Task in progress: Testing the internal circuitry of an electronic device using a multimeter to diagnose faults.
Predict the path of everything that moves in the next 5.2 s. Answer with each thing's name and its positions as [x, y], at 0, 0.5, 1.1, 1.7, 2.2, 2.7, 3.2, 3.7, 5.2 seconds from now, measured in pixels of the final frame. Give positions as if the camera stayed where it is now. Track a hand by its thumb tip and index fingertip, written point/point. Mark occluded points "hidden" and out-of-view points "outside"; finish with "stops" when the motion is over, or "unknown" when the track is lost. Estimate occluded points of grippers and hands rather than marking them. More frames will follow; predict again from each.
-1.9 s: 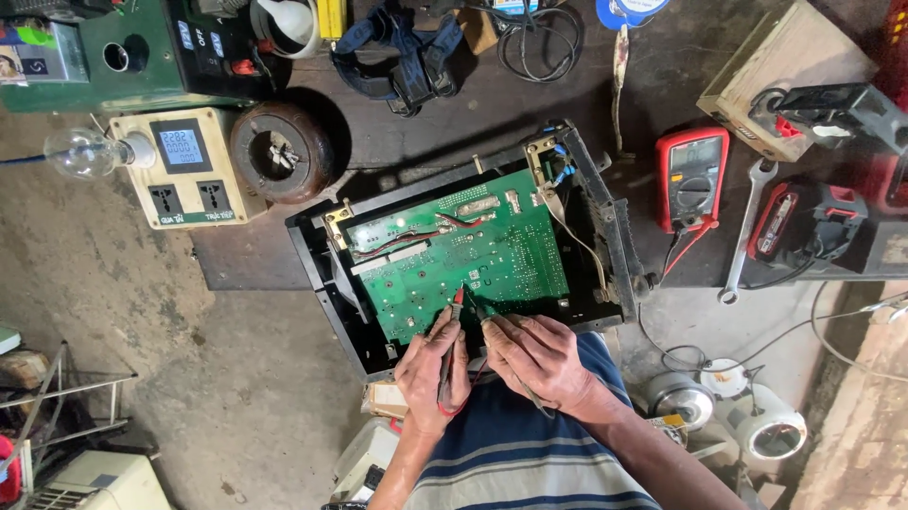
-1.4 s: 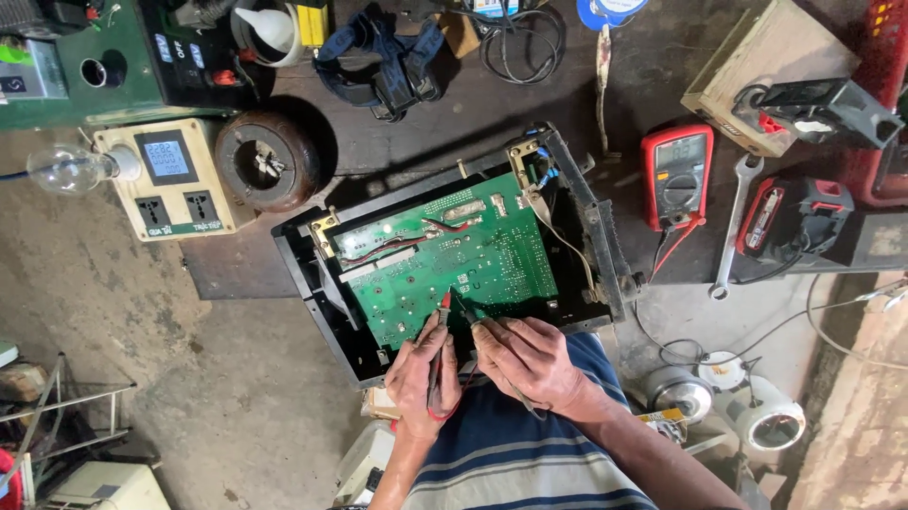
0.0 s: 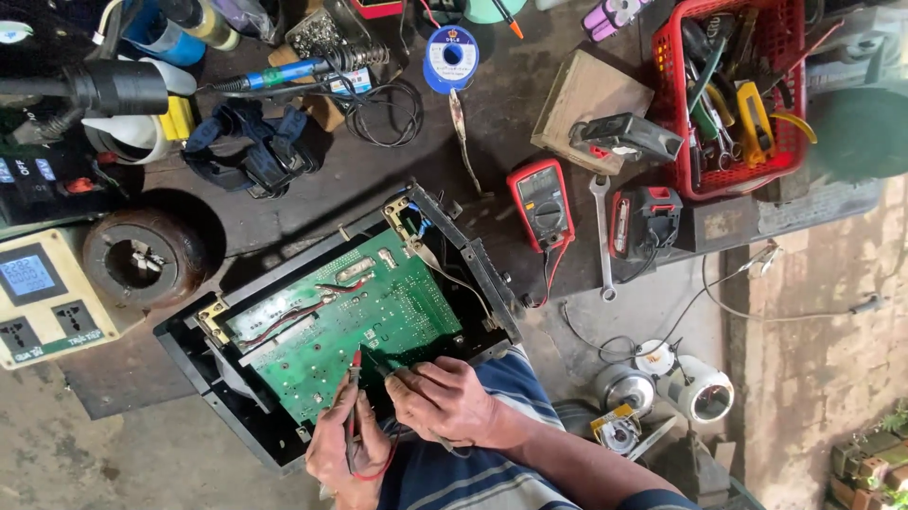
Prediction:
black multimeter test probe: [413, 404] [416, 406] [557, 243] [558, 239] [587, 302] [423, 416] [409, 413] stops
left hand: [358, 394]/[351, 385] [363, 397]/[354, 384] [367, 407]/[356, 395] [371, 410]/[356, 398] [362, 407]/[351, 395] [359, 411]/[350, 396] [362, 414]/[353, 399] [363, 412]/[352, 401] [365, 402]/[356, 388]
right hand: [392, 393]/[387, 380] [397, 399]/[392, 385] [542, 221]/[546, 218] [544, 211]/[549, 214] [583, 274]/[567, 258] [392, 397]/[391, 393] [388, 390]/[379, 389] stops

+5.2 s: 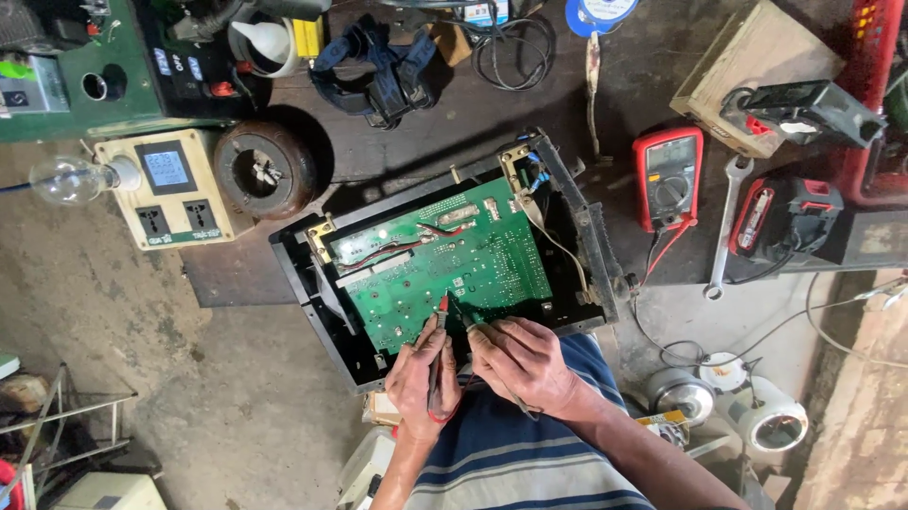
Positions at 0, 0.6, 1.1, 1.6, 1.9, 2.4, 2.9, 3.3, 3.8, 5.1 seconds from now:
black multimeter test probe: [494, 360] [493, 355] [495, 357] [542, 388] [693, 288] [683, 226] [680, 223] [680, 218] [689, 240] [494, 371]
right hand: [475, 335]/[471, 333] [477, 338]/[474, 330] [478, 340]/[474, 330] [521, 375]/[514, 350] [664, 262]/[678, 254] [680, 196]/[678, 195] [675, 196]/[678, 196] [678, 198]/[672, 197] [671, 215]/[689, 200] [475, 341]/[471, 338]

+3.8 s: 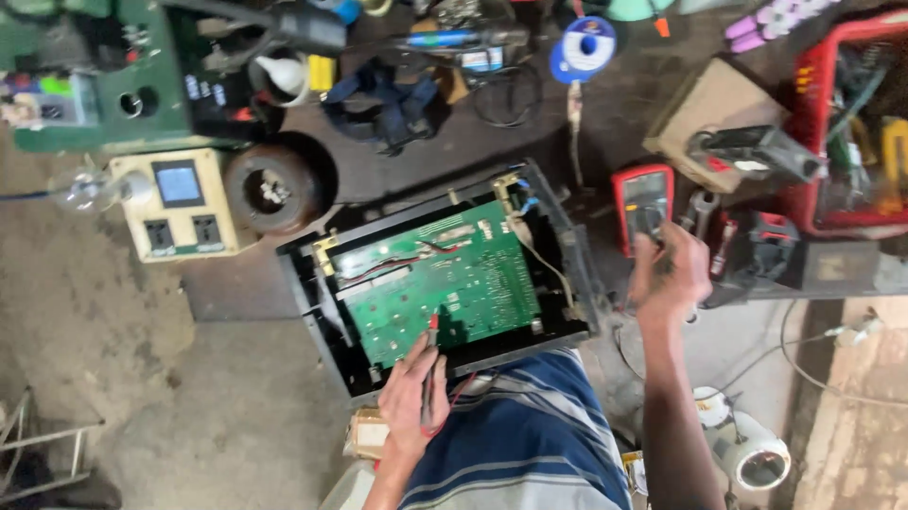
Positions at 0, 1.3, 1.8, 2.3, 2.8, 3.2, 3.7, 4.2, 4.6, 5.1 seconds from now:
red multimeter test probe: [428, 370] [429, 369] [433, 365] [434, 363] [435, 362] [439, 352] [433, 366] stops
black multimeter test probe: [667, 261] [491, 377] stops
right hand: [650, 238]/[666, 225] [472, 349]/[469, 345] [473, 348]/[472, 347] [472, 349]/[471, 346] [471, 358]/[475, 349] [474, 352]/[476, 347] [472, 366]/[476, 353] [475, 353]/[473, 351] [476, 351]/[475, 348] [470, 360]/[478, 356]

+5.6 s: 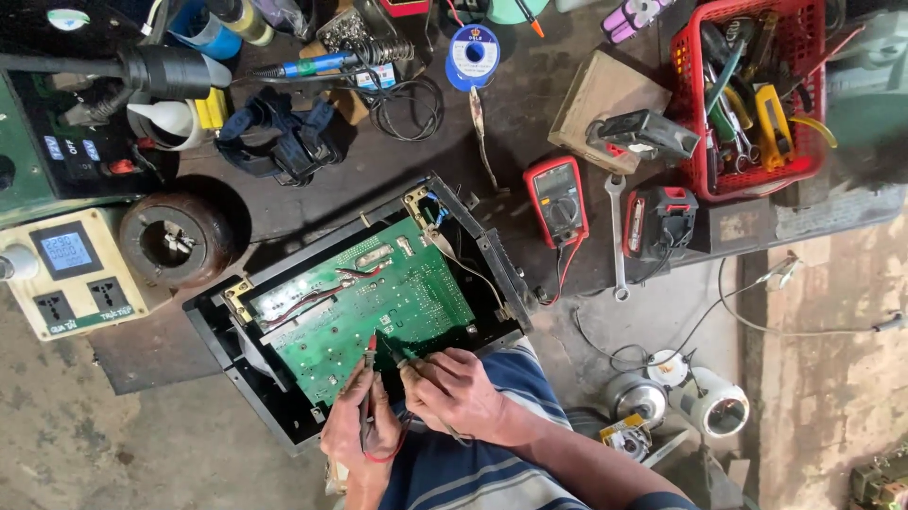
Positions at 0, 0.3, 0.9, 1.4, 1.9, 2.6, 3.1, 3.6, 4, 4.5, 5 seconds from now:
black multimeter test probe: [424, 392] [422, 390] [585, 242] [578, 236] [574, 234] [573, 234] [573, 232] [570, 236] [542, 372] [429, 396] [422, 394]
left hand: [376, 379]/[368, 369] [377, 381]/[371, 372] [369, 400]/[364, 385] [374, 398]/[362, 384] [373, 393]/[360, 381] stops
right hand: [403, 378]/[407, 374] [405, 381]/[406, 375] [568, 225]/[574, 215] [572, 223]/[562, 213] [580, 236]/[560, 216] [578, 233]/[560, 215] [576, 233]/[559, 214] [572, 235]/[558, 213] [532, 359]/[512, 328] [406, 373]/[401, 369] [402, 369]/[395, 366]

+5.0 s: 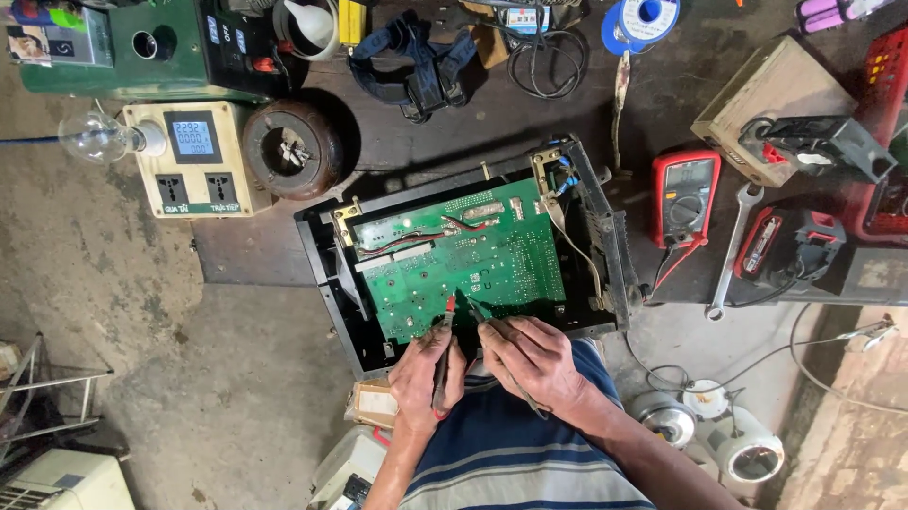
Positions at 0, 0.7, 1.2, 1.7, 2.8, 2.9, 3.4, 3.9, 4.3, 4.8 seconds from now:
black multimeter test probe: [502, 361] [500, 357] [500, 361] [504, 350] [700, 248] [693, 240] stops
right hand: [486, 331]/[482, 327] [486, 334]/[485, 327] [487, 335]/[486, 329] [492, 331]/[489, 326] [689, 221]/[691, 215] [689, 218]/[685, 212] [708, 229]/[682, 215] [701, 236]/[684, 213] [701, 239]/[683, 214] [700, 228]/[683, 211]

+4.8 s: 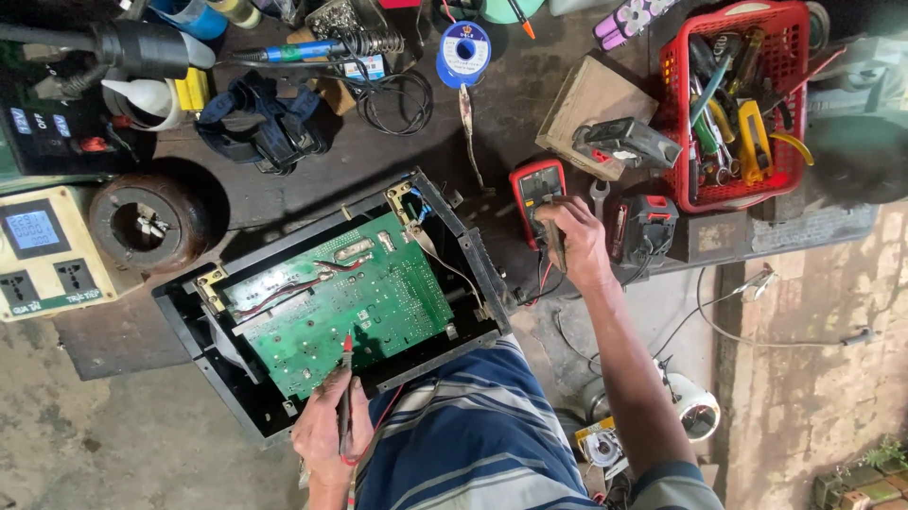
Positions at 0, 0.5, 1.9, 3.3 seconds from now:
black multimeter test probe: [552, 241] [436, 407] [396, 389] [393, 383]
right hand: [558, 229]/[539, 218] [419, 399]/[411, 368] [382, 365]/[371, 361] [382, 366]/[375, 358]

